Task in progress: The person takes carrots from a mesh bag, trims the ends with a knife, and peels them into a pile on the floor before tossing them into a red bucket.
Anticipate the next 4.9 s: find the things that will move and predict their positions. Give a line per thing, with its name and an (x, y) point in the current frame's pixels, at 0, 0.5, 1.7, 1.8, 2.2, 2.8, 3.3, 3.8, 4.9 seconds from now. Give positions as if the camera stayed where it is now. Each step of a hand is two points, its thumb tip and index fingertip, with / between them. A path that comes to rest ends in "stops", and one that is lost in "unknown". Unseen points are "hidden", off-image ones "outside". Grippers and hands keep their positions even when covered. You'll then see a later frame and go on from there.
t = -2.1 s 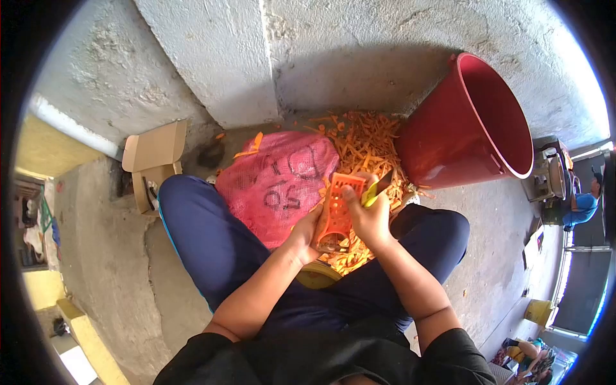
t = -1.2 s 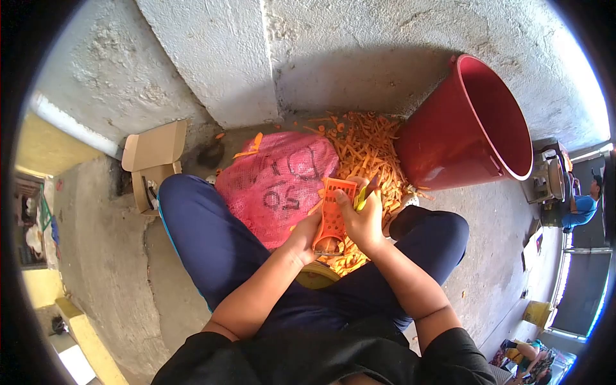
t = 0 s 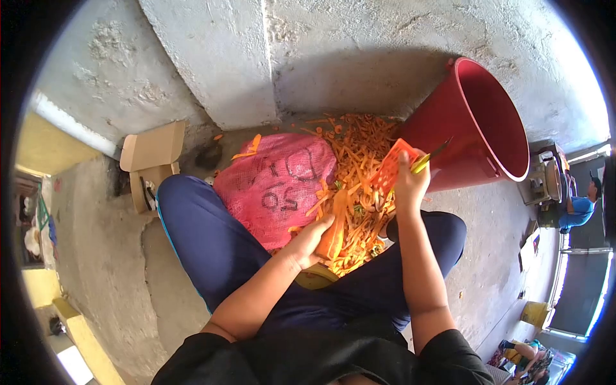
orange carrot: (334, 226) (328, 219) (323, 218) (321, 216) (325, 236) (328, 232) (333, 230) (314, 212) (326, 232)
orange plastic grater-peeler: (391, 167) (338, 206) (365, 189) (349, 201) (333, 210) (356, 185) (409, 156) (362, 227) (363, 238)
knife with yellow-green handle: (428, 158) (367, 192) (403, 167) (392, 177) (363, 192) (386, 173) (433, 157) (345, 199) (351, 214)
left hand: (328, 214)/(344, 224) (321, 205)/(337, 204) (321, 207)/(334, 212) (319, 206)/(335, 210) (320, 205)/(336, 206) (326, 207)/(343, 212) (341, 229)/(344, 222) (325, 211)/(324, 207) (337, 240)/(332, 232)
right hand: (402, 154)/(408, 153) (347, 188)/(356, 182) (375, 168)/(376, 167) (360, 179)/(364, 175) (341, 190)/(348, 186) (367, 168)/(373, 168) (426, 142)/(428, 146) (347, 210)/(344, 198) (344, 224)/(342, 214)

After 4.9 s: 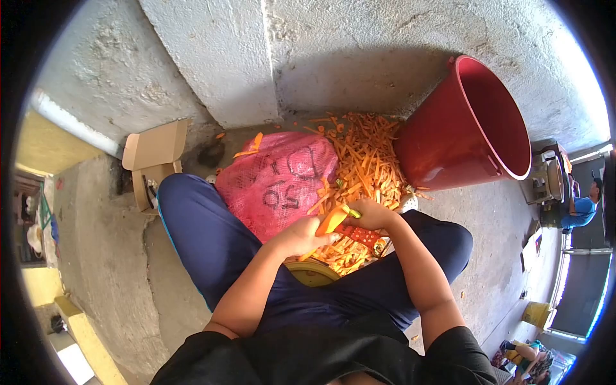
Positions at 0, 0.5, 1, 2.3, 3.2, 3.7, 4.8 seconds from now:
orange carrot: (325, 229) (343, 238) (320, 202) (325, 195) (327, 196) (328, 199) (351, 219)
orange plastic grater-peeler: (363, 236) (356, 231) (348, 225) (369, 236) (356, 239) (353, 241) (348, 258)
knife with yellow-green handle: (351, 212) (346, 201) (349, 185) (349, 199) (347, 203) (347, 205) hidden
left hand: (336, 238)/(332, 229) (346, 250)/(340, 235) (328, 210)/(327, 193) (330, 206)/(328, 187) (337, 208)/(328, 191) (336, 213)/(325, 200) (348, 233)/(348, 211)
right hand: (344, 221)/(342, 212) (339, 217)/(344, 211) (338, 197)/(323, 198) (351, 209)/(350, 201) (347, 209)/(349, 201) (346, 209)/(350, 207) (335, 235)/(326, 235)

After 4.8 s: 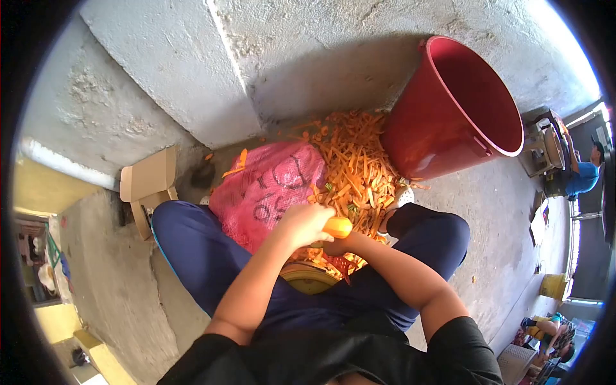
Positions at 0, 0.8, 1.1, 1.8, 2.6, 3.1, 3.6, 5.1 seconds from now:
orange plastic grater-peeler: (339, 264) (395, 209) (386, 177) (352, 163) (350, 159) (350, 158) (351, 156) (346, 158)
knife with yellow-green handle: hidden (390, 171) (383, 145) (343, 134) stops
pink mesh bag: (267, 191) (271, 195) (268, 198) (271, 184) stops
left hand: (331, 240)/(329, 218) (264, 237)/(260, 240) (252, 247)/(251, 246) (292, 213)/(288, 208) (286, 208)/(282, 203) (291, 179)/(286, 176) (274, 194)/(269, 190) (283, 186)/(280, 181)
right hand: (322, 242)/(314, 243) (389, 180)/(394, 180) (382, 154)/(387, 154) (346, 140)/(354, 140) (347, 140)/(354, 139) (350, 142)/(353, 140) (354, 142)/(354, 138) (346, 142)/(350, 140)

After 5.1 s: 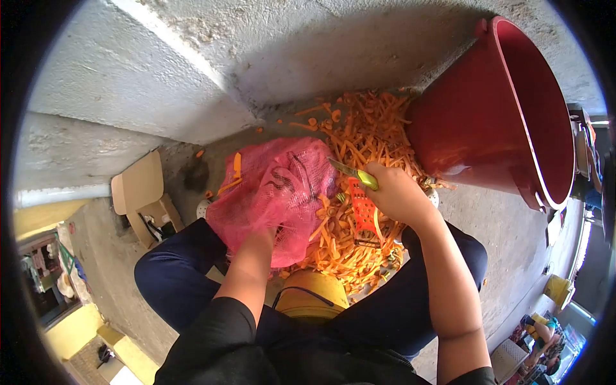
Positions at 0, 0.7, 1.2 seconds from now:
left hand: (286, 197)/(282, 189) (281, 179)/(276, 171) (271, 183)/(267, 174)

